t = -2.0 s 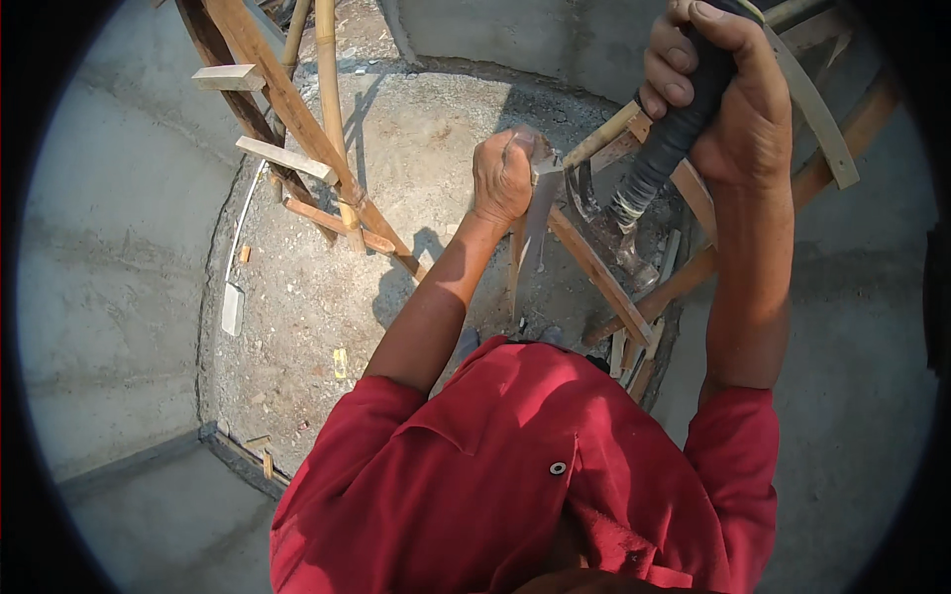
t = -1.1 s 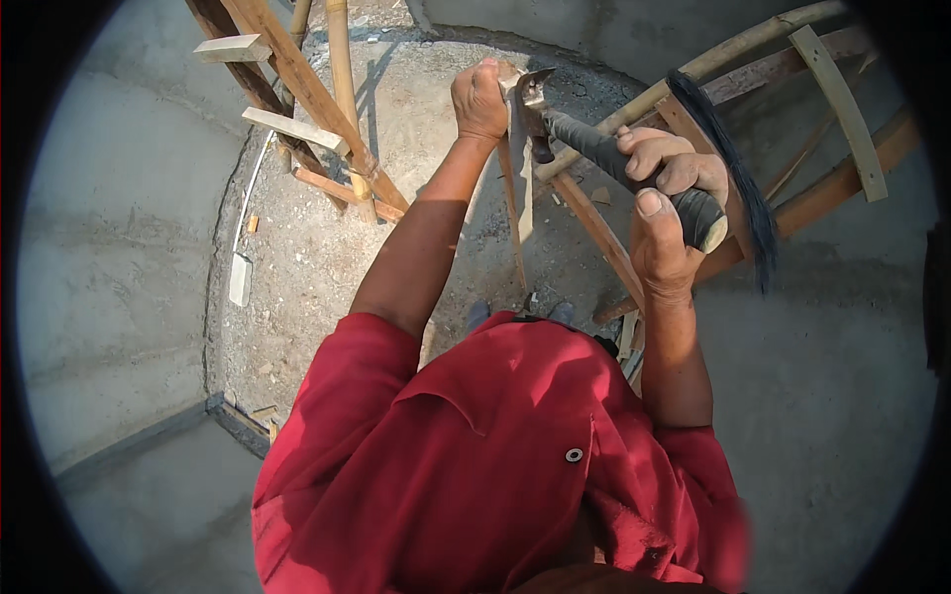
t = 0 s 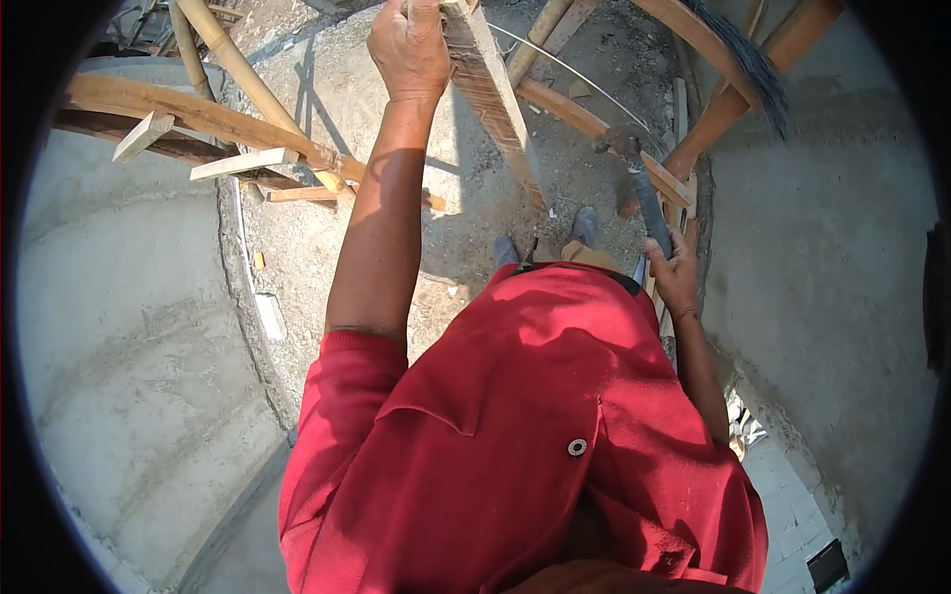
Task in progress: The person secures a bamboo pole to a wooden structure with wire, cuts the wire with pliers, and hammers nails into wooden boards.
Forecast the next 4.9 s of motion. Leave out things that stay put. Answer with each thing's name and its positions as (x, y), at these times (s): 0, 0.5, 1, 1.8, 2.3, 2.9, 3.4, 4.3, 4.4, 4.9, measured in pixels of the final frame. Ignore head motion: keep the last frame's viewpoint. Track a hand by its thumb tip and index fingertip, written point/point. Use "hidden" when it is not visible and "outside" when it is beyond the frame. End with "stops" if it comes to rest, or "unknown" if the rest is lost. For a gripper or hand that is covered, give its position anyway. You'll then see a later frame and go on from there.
claw hammer with black wrapped handle: (645, 193) (751, 230) (791, 333) (763, 330) (769, 331) (857, 373) (870, 422) (728, 331) (727, 334) (785, 315)
long wooden plank with nails: (493, 97) (537, 131) (557, 221) (680, 378) (710, 378) (664, 317) (555, 252) (638, 279) (638, 276) (574, 204)
thin white wire: (576, 74) (658, 114) (726, 223) (762, 315) (773, 315) (783, 365) (858, 380) hidden hidden hidden
left hand: (428, 38)/(409, 22) (490, 30)/(512, 45) (529, 122)/(567, 126) (709, 367)/(701, 319) (747, 365)/(738, 325) (680, 271)/(673, 246) (452, 186)/(479, 170) (646, 197)/(591, 160) (642, 211)/(598, 171) (472, 100)/(501, 77)
right hand: (646, 244)/(652, 239) (729, 265)/(739, 268) (746, 316)/(761, 299) (720, 369)/(727, 321) (735, 371)/(741, 321) (828, 386)/(834, 356) (867, 412)/(883, 408) (712, 362)/(721, 330) (711, 366)/(714, 330) (791, 337)/(764, 298)

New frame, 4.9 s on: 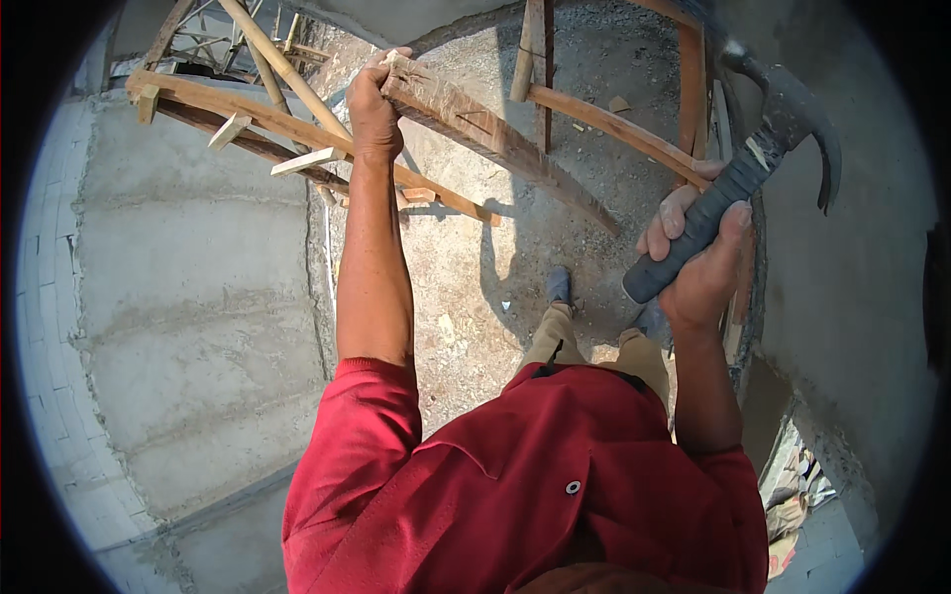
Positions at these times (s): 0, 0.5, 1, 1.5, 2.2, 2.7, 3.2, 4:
claw hammer with black wrapped handle: (736, 181) (576, 126) (498, 159) (421, 181) (472, 163) (564, 249) (549, 264) (527, 251)
long wooden plank with nails: (498, 140) (432, 154) (418, 156) (439, 161) (426, 164) (448, 204) (479, 239) (514, 228)
left hand: (380, 70)/(404, 54) (314, 127)/(332, 112) (310, 133)/(326, 120) (311, 133)/(325, 121) (313, 142)/(324, 133) (303, 201)/(319, 185) (290, 242)/(302, 228) (380, 315)/(372, 266)
right hand: (755, 208)/(698, 168) (581, 134)/(547, 128) (477, 161)/(457, 161) (417, 183)/(413, 205) (466, 167)/(441, 175) (561, 230)/(555, 235) (545, 242)/(543, 250) (496, 238)/(494, 244)

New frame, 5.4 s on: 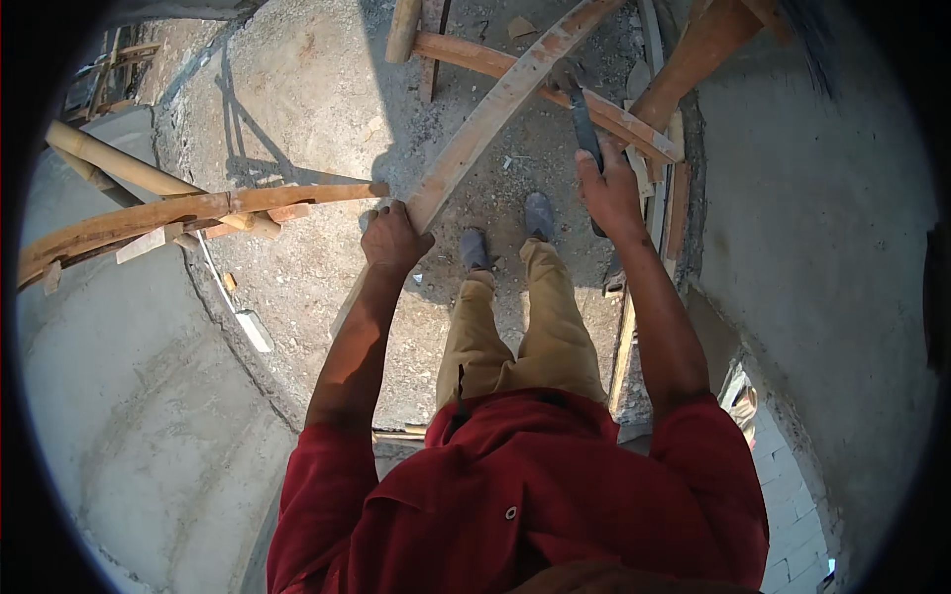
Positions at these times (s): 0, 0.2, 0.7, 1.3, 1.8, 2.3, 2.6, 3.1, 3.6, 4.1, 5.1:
claw hammer with black wrapped handle: (585, 131) (592, 72) (607, 41) (567, 98) (662, 51) (635, 75) (589, 91) (523, 126) (539, 124) (437, 284) (520, 180)
long wooden plank with nails: (458, 156) (462, 151) (456, 147) (464, 144) (469, 143) (473, 138) (448, 151) (439, 187) (407, 218) (421, 195) (437, 185)
left hand: (424, 238)/(402, 217) (420, 237)/(398, 217) (392, 231)/(378, 209) (395, 235)/(381, 213) (372, 256)/(358, 236) (368, 262)/(356, 240) (389, 239)/(372, 217) (420, 237)/(388, 217) (320, 325)/(336, 333) (321, 319)/(343, 340) (325, 322)/(346, 348)
right hand: (581, 156)/(587, 142) (586, 98)/(586, 78) (602, 75)/(601, 49) (570, 111)/(583, 106) (635, 77)/(636, 56) (605, 93)/(607, 90) (573, 111)/(582, 116) (490, 135)/(504, 125) (510, 134)/(522, 129) (445, 306)/(458, 283) (512, 193)/(529, 192)

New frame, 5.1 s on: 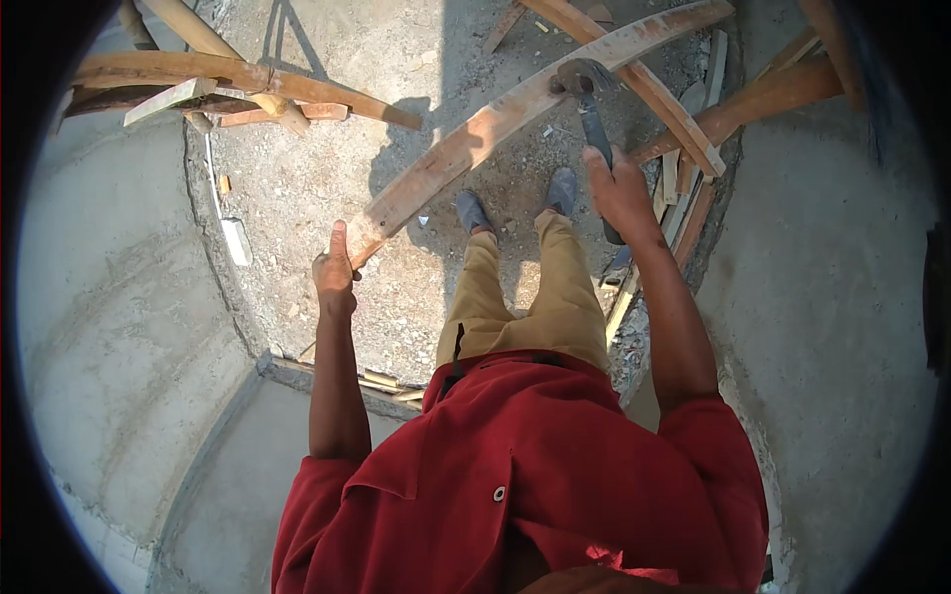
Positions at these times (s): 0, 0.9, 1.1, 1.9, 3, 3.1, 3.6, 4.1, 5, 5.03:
claw hammer with black wrapped handle: (596, 137) (562, 123) (560, 131) (607, 66) (683, 22) (680, 23) (702, 30) (667, 115) (623, 109) (606, 108)
long wooden plank with nails: (505, 116) (545, 99) (546, 94) (508, 111) (498, 119) (494, 119) (503, 117) (500, 126) (563, 91) (564, 89)
left hand: (341, 222)/(353, 256) (412, 287)/(410, 314) (415, 191)/(403, 213) (401, 238)/(387, 270) (346, 287)/(325, 309) (337, 298)/(316, 318) (338, 292)/(316, 312) (346, 301)/(320, 321) (502, 139)/(468, 169) (502, 140)/(468, 170)
right hand: (587, 145)/(598, 151) (562, 102)/(546, 99) (547, 115)/(536, 113) (605, 93)/(619, 94) (675, 46)/(666, 51) (653, 53)/(657, 44) (675, 39)/(655, 38) (658, 124)/(650, 144) (635, 127)/(646, 130) (628, 132)/(639, 125)

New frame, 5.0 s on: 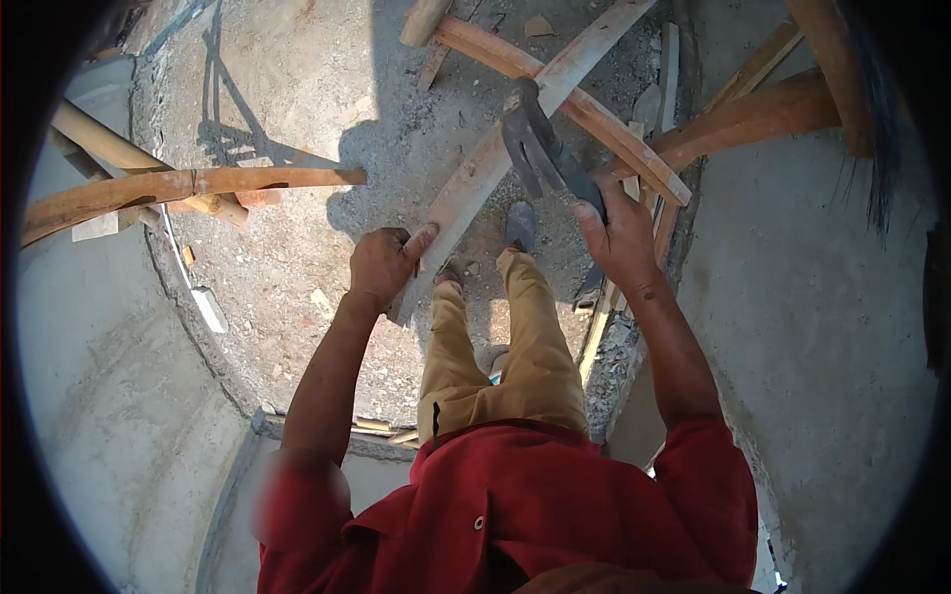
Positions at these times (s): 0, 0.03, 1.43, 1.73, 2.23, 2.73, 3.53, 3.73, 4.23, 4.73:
claw hammer with black wrapped handle: (568, 166) (547, 174) (542, 251) (640, 101) (582, 104) (579, 99) (566, 197) (589, 168) (608, 182) (579, 167)
long wooden plank with nails: (498, 151) (498, 149) (529, 94) (525, 92) (510, 100) (533, 88) (536, 74) (526, 72) (541, 79) (506, 148)
left hand: (436, 227)/(408, 259) (436, 229)/(407, 261) (479, 117)/(455, 145) (477, 117)/(454, 151) (467, 106)/(437, 137) (501, 191)/(448, 170) (496, 171)/(459, 165) (490, 161)/(455, 159) (468, 221)/(445, 206) (404, 418)/(387, 398)
right hand: (583, 189)/(597, 184) (575, 202)/(587, 186) (569, 196)/(584, 169) (630, 131)/(627, 143) (579, 116)/(583, 144) (582, 125)/(587, 137) (580, 224)/(589, 202) (569, 206)/(577, 195) (578, 195)/(576, 208) (565, 159)/(543, 152)

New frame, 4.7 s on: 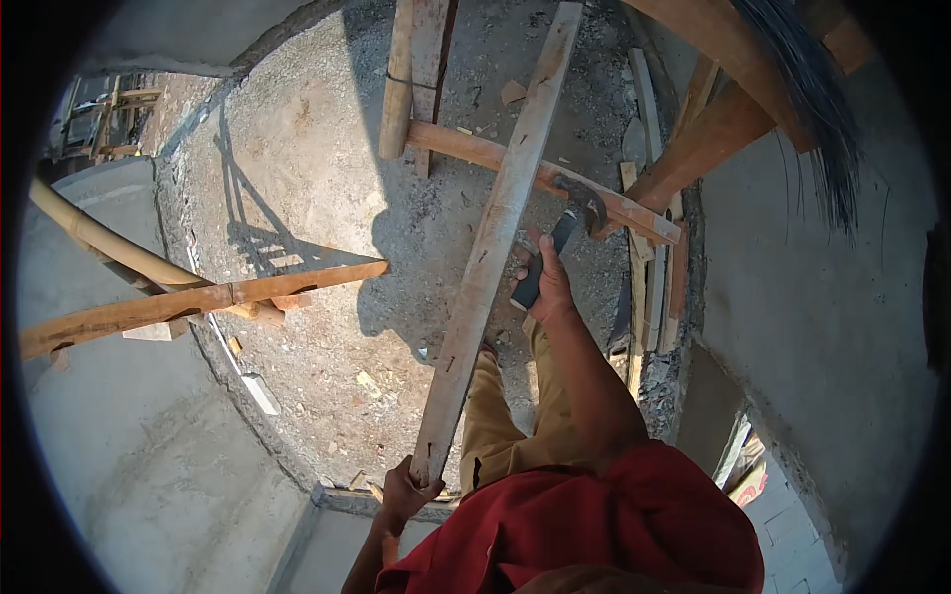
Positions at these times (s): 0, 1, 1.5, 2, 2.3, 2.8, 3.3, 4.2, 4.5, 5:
claw hammer with black wrapped handle: (559, 238) (548, 263) (578, 275) (628, 249) (567, 202) (600, 259) (590, 257) (662, 159) (590, 194) (598, 217)
long wooden plank with nails: (498, 230) (475, 178) (442, 204) (484, 226) (483, 222) (478, 279) (469, 285) (475, 299) stops
left hand: (441, 483)/(426, 467) (478, 207)/(470, 205) (443, 188)/(431, 212) (481, 237)/(459, 269) (468, 259)/(446, 285) (432, 366)/(430, 391) (410, 390)/(424, 419) (415, 407)/(400, 427) (412, 403)/(396, 422) (411, 413)/(395, 431)
right hand: (541, 236)/(526, 230) (518, 281)/(523, 259) (557, 299)/(564, 279) (583, 271)/(563, 239) (566, 229)/(566, 243) (597, 276)/(593, 292) (589, 277)/(584, 290) (613, 206)/(592, 209) (590, 214)/(592, 238) (586, 239)/(592, 257)

